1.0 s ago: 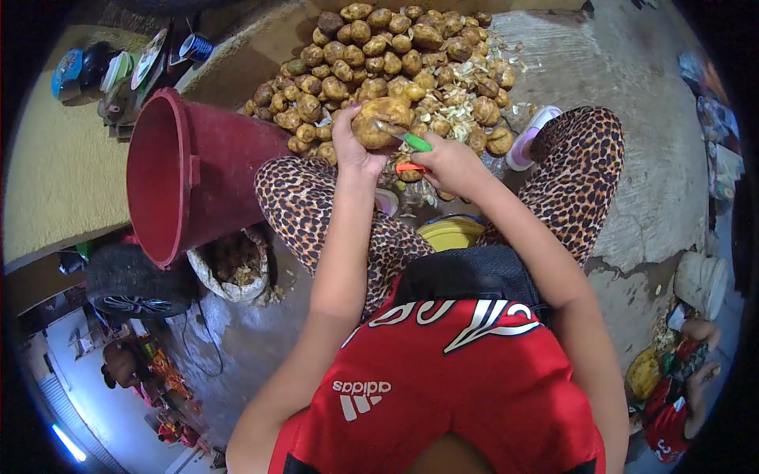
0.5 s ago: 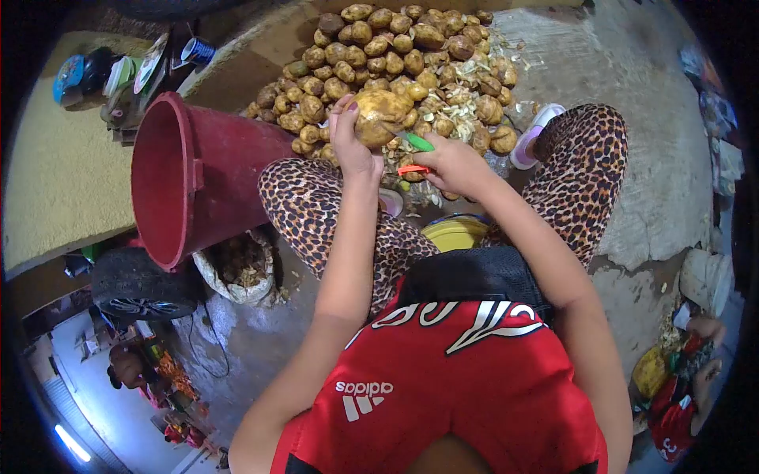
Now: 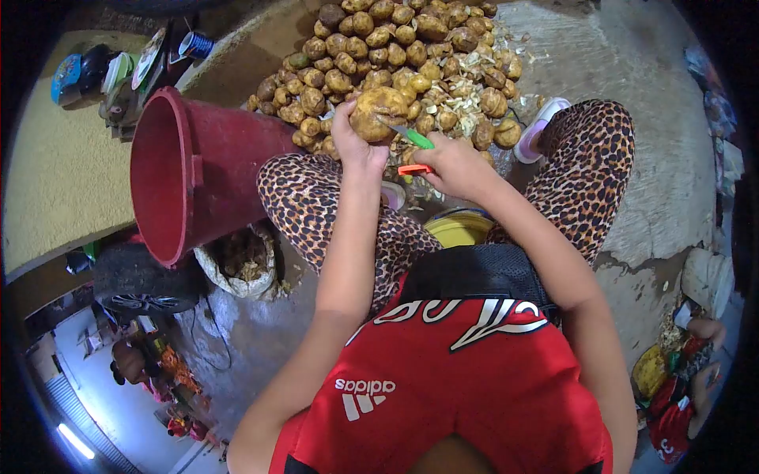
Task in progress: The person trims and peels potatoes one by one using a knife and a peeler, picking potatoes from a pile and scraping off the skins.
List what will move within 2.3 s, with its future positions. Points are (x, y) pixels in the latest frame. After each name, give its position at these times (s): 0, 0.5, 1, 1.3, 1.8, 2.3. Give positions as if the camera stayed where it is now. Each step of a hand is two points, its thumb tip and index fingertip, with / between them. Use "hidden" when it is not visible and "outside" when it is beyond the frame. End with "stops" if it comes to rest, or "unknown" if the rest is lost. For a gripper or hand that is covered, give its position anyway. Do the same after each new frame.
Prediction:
large yellow-brown potato: (378, 114) (379, 113) (365, 102) (365, 105) (375, 109) (385, 118)
left hand: (349, 102)/(363, 90) (350, 99)/(369, 89) (339, 95)/(341, 82) (337, 93)/(359, 83) (351, 94)/(383, 88) (364, 100)/(399, 97)
right hand: (431, 173)/(424, 162) (435, 170)/(428, 159) (428, 173)/(422, 165) (436, 169)/(429, 159) (435, 166)/(429, 157) (444, 161)/(436, 155)

